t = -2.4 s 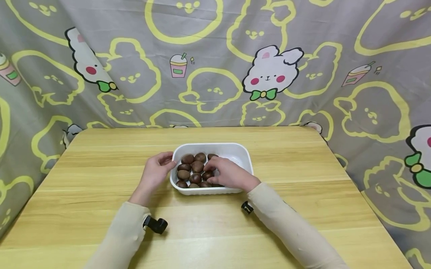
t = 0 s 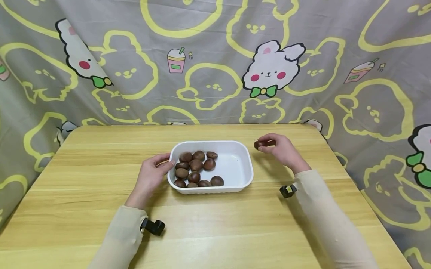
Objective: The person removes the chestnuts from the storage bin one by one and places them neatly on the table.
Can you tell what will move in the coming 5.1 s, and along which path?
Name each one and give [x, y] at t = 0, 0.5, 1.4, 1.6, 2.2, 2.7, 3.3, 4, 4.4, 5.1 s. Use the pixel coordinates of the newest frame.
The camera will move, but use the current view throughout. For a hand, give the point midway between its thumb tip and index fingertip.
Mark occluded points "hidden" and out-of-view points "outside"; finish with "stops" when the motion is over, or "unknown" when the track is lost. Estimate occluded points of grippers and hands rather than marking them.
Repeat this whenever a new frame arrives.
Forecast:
brown chestnut: [259, 144] [261, 151] [262, 154] stops
brown chestnut: [217, 181] [217, 181] [217, 181] [217, 181] [217, 181] [217, 181] [217, 181] [220, 172] [227, 160] [254, 145]
right hand: [259, 145] [263, 150] [264, 150] [264, 147] [236, 154] [216, 176] [216, 183] [220, 173] [225, 162] [252, 145]

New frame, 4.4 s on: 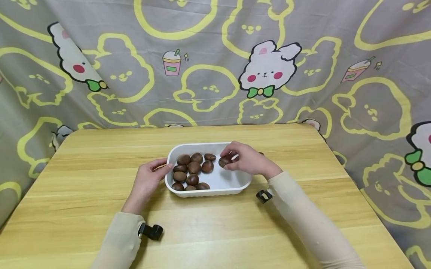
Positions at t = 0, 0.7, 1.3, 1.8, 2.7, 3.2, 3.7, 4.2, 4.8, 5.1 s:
brown chestnut: [224, 161] [251, 146] [271, 148] [278, 152] [276, 157] stops
right hand: [223, 164] [250, 146] [271, 147] [279, 151] [278, 157] [278, 149] [248, 148] [213, 173] [203, 185] [202, 188]

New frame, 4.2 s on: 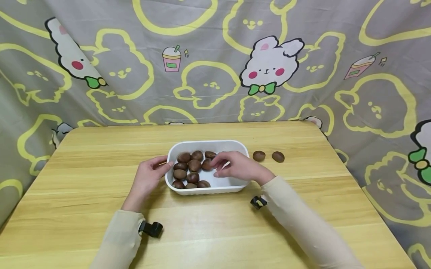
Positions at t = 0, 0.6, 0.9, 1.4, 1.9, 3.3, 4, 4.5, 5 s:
brown chestnut: [203, 185] [203, 185] [203, 184] [204, 183] [205, 182] [223, 160] [240, 148] [259, 143] [277, 140]
right hand: [213, 171] [203, 183] [203, 186] [203, 186] [204, 185] [219, 162] [238, 148] [257, 142] [276, 138]

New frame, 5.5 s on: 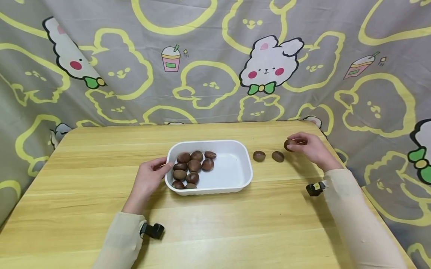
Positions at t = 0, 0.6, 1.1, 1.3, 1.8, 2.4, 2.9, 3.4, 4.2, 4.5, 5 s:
brown chestnut: [290, 145] [292, 156] stops
right hand: [289, 142] [292, 152] [294, 152] [294, 152] [296, 147] [272, 133] [234, 147] [212, 161] [207, 168] stops

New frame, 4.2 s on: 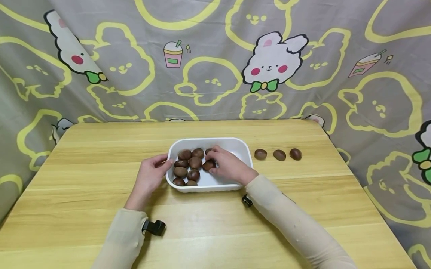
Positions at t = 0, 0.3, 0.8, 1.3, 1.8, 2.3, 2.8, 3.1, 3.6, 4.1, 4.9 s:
brown chestnut: [209, 165] [209, 166] [211, 167] [217, 160] [224, 152] [235, 145] [246, 143] [255, 141] [272, 138] [292, 139] [311, 151]
right hand: [208, 166] [208, 167] [209, 168] [214, 162] [223, 153] [234, 146] [245, 143] [255, 142] [272, 138] [294, 138] [313, 149]

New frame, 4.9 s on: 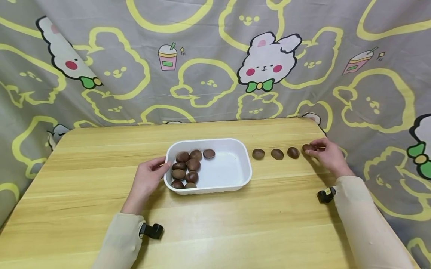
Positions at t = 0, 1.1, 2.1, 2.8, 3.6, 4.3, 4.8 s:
brown chestnut: [191, 177] [191, 177] [191, 177] [191, 177] [192, 177] [197, 178] [201, 177]
right hand: [310, 147] [311, 147] [222, 155] [190, 176] [190, 180] [192, 182] [196, 178]

